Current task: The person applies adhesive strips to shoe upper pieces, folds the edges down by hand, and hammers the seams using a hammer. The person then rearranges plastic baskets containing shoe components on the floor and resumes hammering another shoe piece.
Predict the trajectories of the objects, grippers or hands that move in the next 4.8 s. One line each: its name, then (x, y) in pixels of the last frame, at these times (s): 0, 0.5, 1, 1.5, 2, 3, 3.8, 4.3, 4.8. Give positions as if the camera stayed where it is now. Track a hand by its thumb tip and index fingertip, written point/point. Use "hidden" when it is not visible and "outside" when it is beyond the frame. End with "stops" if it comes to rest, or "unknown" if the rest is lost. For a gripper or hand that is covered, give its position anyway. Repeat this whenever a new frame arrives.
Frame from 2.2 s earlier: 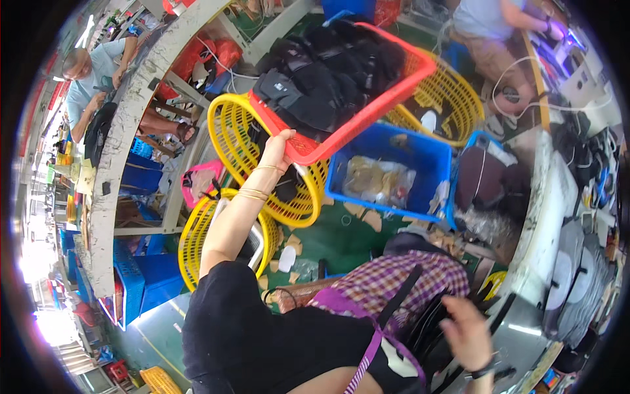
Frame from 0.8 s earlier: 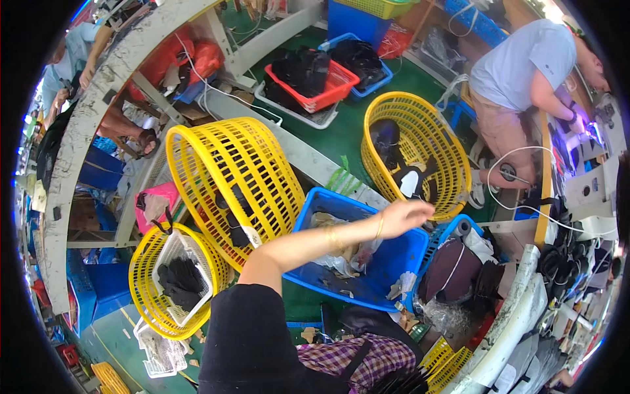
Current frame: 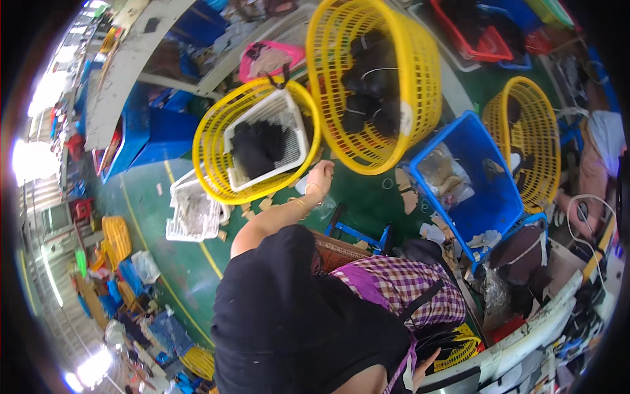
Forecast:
yellow oval basket with dark bundles: (374, 81) (372, 77) (367, 83) (372, 81) (370, 86) (370, 87) (372, 86) (401, 47) (425, 23)
stack of black shoe uppers: (433, 347) (425, 350) (419, 348) (416, 350) (419, 347) hidden hidden hidden (441, 345)
left hand: (331, 168)/(335, 165) (408, 131)/(403, 130) (366, 159)/(367, 166) (364, 158)/(371, 160) (388, 161)/(398, 167) (358, 173)/(363, 175) (334, 170)/(341, 165) (318, 123)/(328, 116) (339, 25)/(336, 21)
right hand: (405, 360)/(428, 350) (402, 358)/(430, 358) (394, 359)/(411, 359) (390, 360)/(409, 361) (396, 359)/(408, 365) (382, 149)/(403, 120) (370, 128)/(382, 112) (406, 88)/(423, 78) (475, 172)/(479, 157)

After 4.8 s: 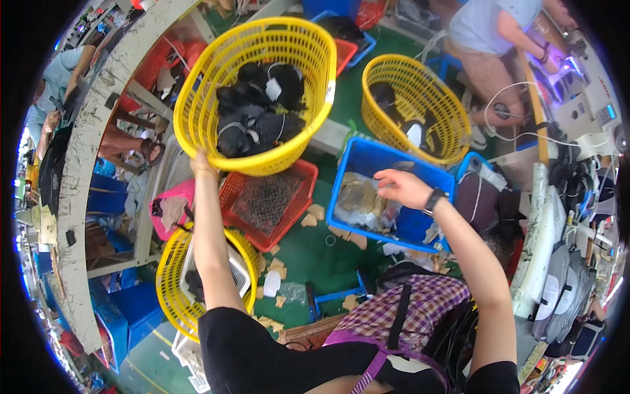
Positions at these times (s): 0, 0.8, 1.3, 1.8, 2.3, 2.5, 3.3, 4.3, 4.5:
red perforated basket with dirty bottom: (266, 200) (266, 200) (262, 199) (277, 197) (282, 279) (350, 351) (440, 217) stops
stack of black shoe uppers: (455, 335) (444, 343) (456, 355) (456, 358) (448, 345) (444, 345) (433, 350) (425, 154) (397, 163)
left hand: (199, 149)/(195, 145) (239, 211)/(243, 213) (277, 266)/(272, 254) (290, 262)/(291, 260) (208, 213)/(207, 197) (183, 285)/(177, 241) (377, 308)/(384, 298) (395, 194)/(390, 183) (387, 210)/(388, 204)
right hand: (373, 196)/(370, 178) (461, 316)/(461, 302) (471, 358)/(480, 345) (471, 355)/(478, 352) (429, 363)/(454, 346) (425, 360)/(449, 344) (421, 367)/(444, 346) (438, 255)/(453, 228) (435, 331)/(445, 330)

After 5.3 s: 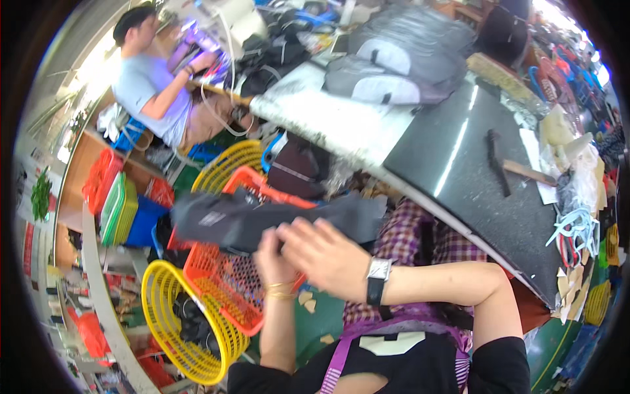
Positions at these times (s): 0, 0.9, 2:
gray shoe upper with light patch: (389, 54) (380, 46) (463, 231)
hammer: (514, 167) (514, 167) (526, 176)
left hand: (271, 230)/(282, 218) (321, 12)/(311, 3) (488, 230)/(484, 223)
right hand: (315, 269)/(293, 245) (408, 50)/(409, 76) (524, 180)/(529, 161)

